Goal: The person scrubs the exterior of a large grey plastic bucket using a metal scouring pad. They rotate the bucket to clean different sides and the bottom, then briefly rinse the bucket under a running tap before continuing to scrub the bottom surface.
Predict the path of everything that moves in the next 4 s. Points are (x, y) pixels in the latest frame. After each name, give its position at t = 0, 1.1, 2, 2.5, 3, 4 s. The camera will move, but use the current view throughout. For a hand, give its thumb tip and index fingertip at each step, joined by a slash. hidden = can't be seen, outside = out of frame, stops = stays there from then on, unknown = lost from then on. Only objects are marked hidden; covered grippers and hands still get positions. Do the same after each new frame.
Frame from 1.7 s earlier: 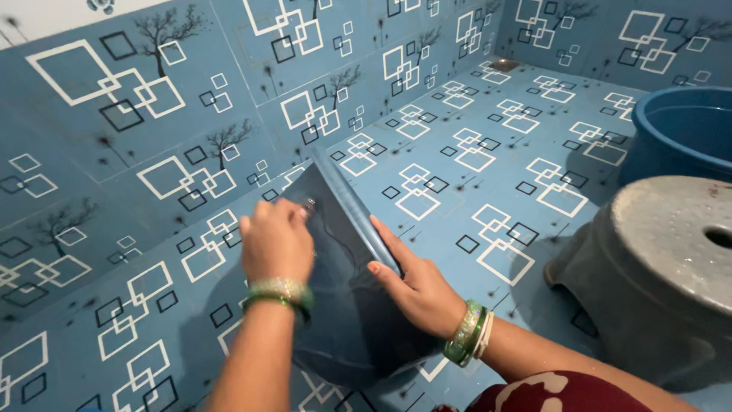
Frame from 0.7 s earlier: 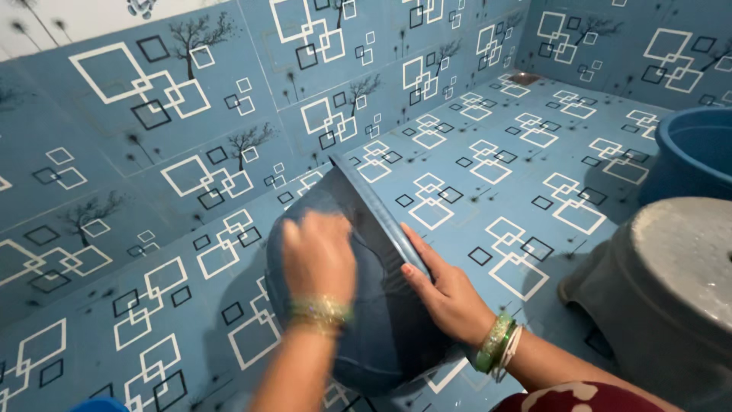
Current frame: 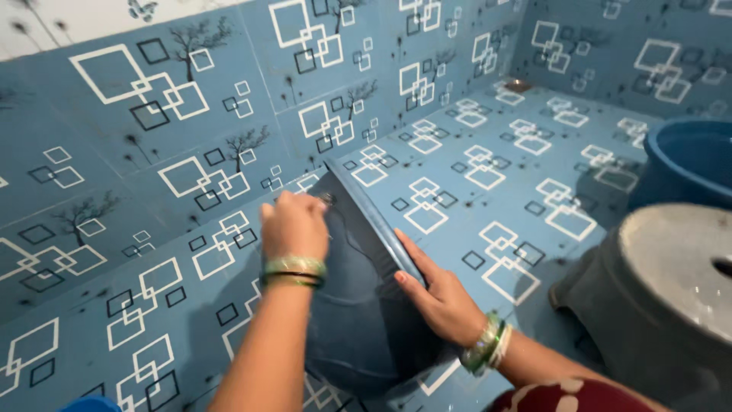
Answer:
large grey plastic bucket: (357, 291) (351, 289) (347, 275) (395, 274) (396, 286) (345, 311)
metal scouring pad: (326, 200) (326, 214) hidden hidden (385, 231) (325, 247)
left hand: (320, 205)/(320, 206) (314, 220)/(315, 222) (390, 268)/(390, 268) (392, 201)/(388, 204) (378, 230)/(376, 231) (323, 251)/(317, 254)
right hand: (397, 275)/(398, 227) (395, 276)/(396, 227) (405, 269)/(402, 227) (467, 321)/(455, 292) (418, 255)/(413, 228) (338, 219)/(334, 190)

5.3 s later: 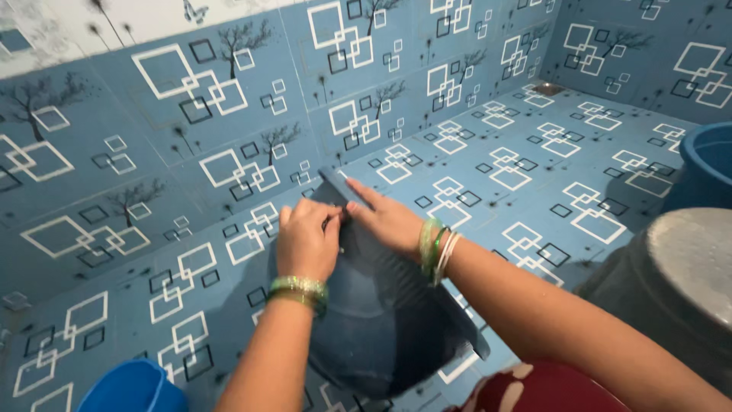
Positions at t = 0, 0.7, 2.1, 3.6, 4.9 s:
large grey plastic bucket: (372, 293) (371, 291) (357, 268) (356, 278) (352, 263)
metal scouring pad: (342, 215) (323, 234) (316, 233) (332, 261) (341, 188)
left hand: (337, 218)/(335, 214) (321, 242)/(318, 239) (319, 239)/(317, 241) (329, 271)/(324, 274) (333, 188)/(330, 194)
right hand: (353, 208)/(351, 181) (357, 210)/(355, 181) (356, 193)/(364, 164) (355, 193)/(362, 165) (370, 199)/(369, 169)

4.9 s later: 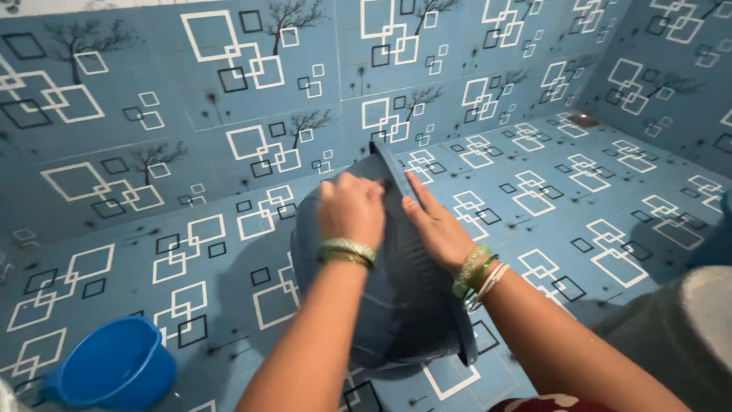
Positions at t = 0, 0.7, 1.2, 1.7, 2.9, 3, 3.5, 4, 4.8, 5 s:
large grey plastic bucket: (377, 263) (386, 284) (412, 281) (421, 310) (430, 312) (429, 320) (431, 316) (427, 314) (422, 316) (415, 301)
metal scouring pad: (381, 188) (378, 189) hidden hidden hidden (397, 219) (417, 241) (419, 244) (380, 256) (425, 265)
left hand: (373, 187)/(369, 192) (381, 189)/(377, 193) (430, 277)/(425, 277) (442, 260)/(436, 261) (413, 244)/(413, 247) (393, 220)/(391, 224) (411, 246)/(409, 248) (402, 253)/(401, 257) (374, 258)/(372, 261) (419, 277)/(415, 279)
right hand: (407, 204)/(409, 175) (432, 272)/(440, 221) (431, 214)/(448, 180) (395, 199)/(394, 188) (426, 228)/(420, 193) (425, 233)/(420, 197) (421, 221)/(424, 188) (422, 224)/(422, 187) (423, 219)/(427, 187) (420, 219)/(412, 200)

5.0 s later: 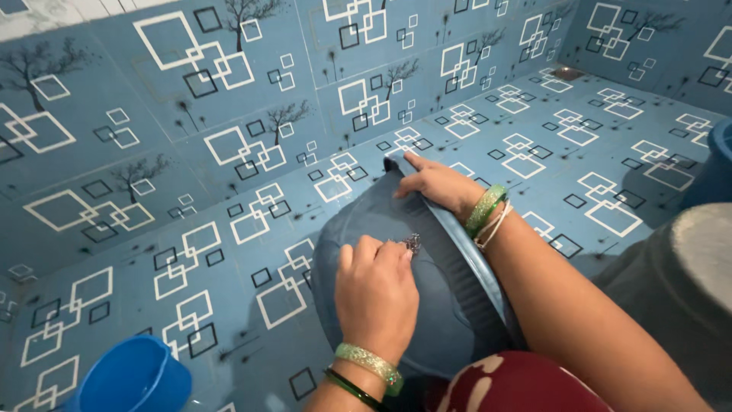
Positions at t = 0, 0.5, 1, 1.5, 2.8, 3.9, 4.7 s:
large grey plastic bucket: (409, 280) (408, 289) (411, 291) (407, 296) (420, 303) (421, 291) (439, 285)
metal scouring pad: (411, 244) (380, 245) (396, 262) (434, 246) (374, 202) (435, 250) (401, 236)
left hand: (406, 258)/(403, 260) (372, 257)/(370, 256) (390, 269)/(391, 261) (428, 256)/(430, 253) (377, 204)/(373, 209) (431, 263)/(429, 261) (394, 251)/(389, 253)
right hand: (403, 196)/(394, 178) (400, 193)/(408, 161) (399, 196)/(403, 162) (399, 199)/(400, 163) (405, 212)/(404, 180) (422, 212)/(416, 195) (411, 207)/(401, 168)

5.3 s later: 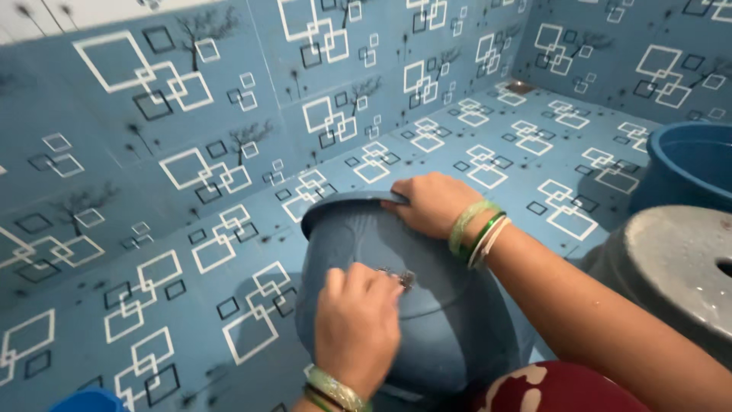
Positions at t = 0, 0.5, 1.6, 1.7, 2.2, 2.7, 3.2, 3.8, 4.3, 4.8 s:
large grey plastic bucket: (409, 293) (422, 298) (435, 308) (446, 321) (460, 316) (448, 294) (436, 293) (434, 288) (428, 296) (431, 290)
metal scouring pad: (401, 279) (387, 258) (422, 317) (444, 364) (449, 275) (400, 296) (445, 302) (398, 216) (400, 257) (398, 264)
left hand: (383, 287)/(383, 285) (379, 266)/(373, 267) (416, 330)/(410, 323) (434, 368)/(432, 358) (438, 279)/(430, 276) (392, 306)/(400, 295) (428, 314)/(441, 309) (395, 223)/(389, 220) (391, 259)/(388, 254) (392, 269)/(394, 259)
right hand: (385, 207)/(401, 201) (387, 201)/(395, 206) (434, 219)/(451, 202) (446, 225)/(461, 210) (469, 231)/(456, 198) (445, 218)/(431, 186) (440, 214)/(433, 184) (457, 224)/(446, 188) (447, 234)/(433, 198) (446, 231)/(431, 196)

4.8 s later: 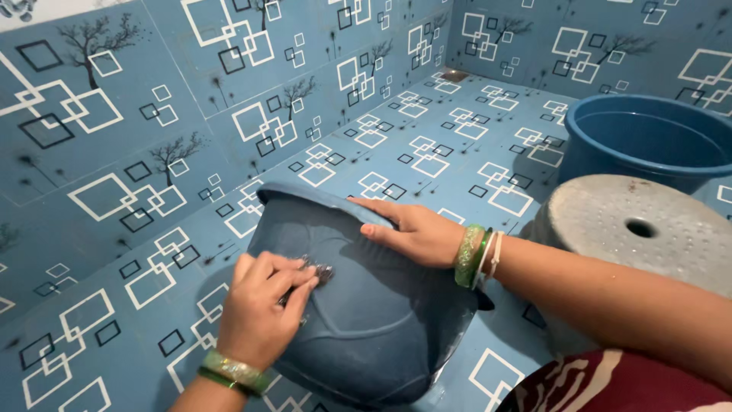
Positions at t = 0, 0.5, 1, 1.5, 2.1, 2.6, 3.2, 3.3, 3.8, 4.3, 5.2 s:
large grey plastic bucket: (357, 293) (353, 305) (338, 303) (341, 314) (341, 306) (330, 316) (333, 309) (330, 303) (329, 312) (334, 307) (338, 314)
metal scouring pad: (319, 272) (281, 238) (316, 242) (261, 238) (324, 272) (339, 284) (277, 320) (292, 306) (328, 291) (266, 272) (261, 251)
left hand: (314, 278)/(314, 268) (291, 226)/(291, 228) (315, 258)/(313, 258) (259, 240)/(254, 241) (314, 277)/(317, 274) (330, 302)/(333, 295) (279, 324)/(278, 315) (283, 321)/(283, 314) (314, 307)/(313, 299) (269, 280)/(268, 273) (260, 255)/(255, 256)
right hand: (364, 231)/(348, 197) (376, 269)/(372, 246) (356, 259)/(356, 258) (341, 244)/(328, 205) (289, 206)/(293, 176) (267, 202)/(264, 178) (285, 197)/(282, 172) (281, 199)/(281, 173) (270, 205)/(271, 177) (288, 202)/(286, 174) (287, 209)/(286, 178)

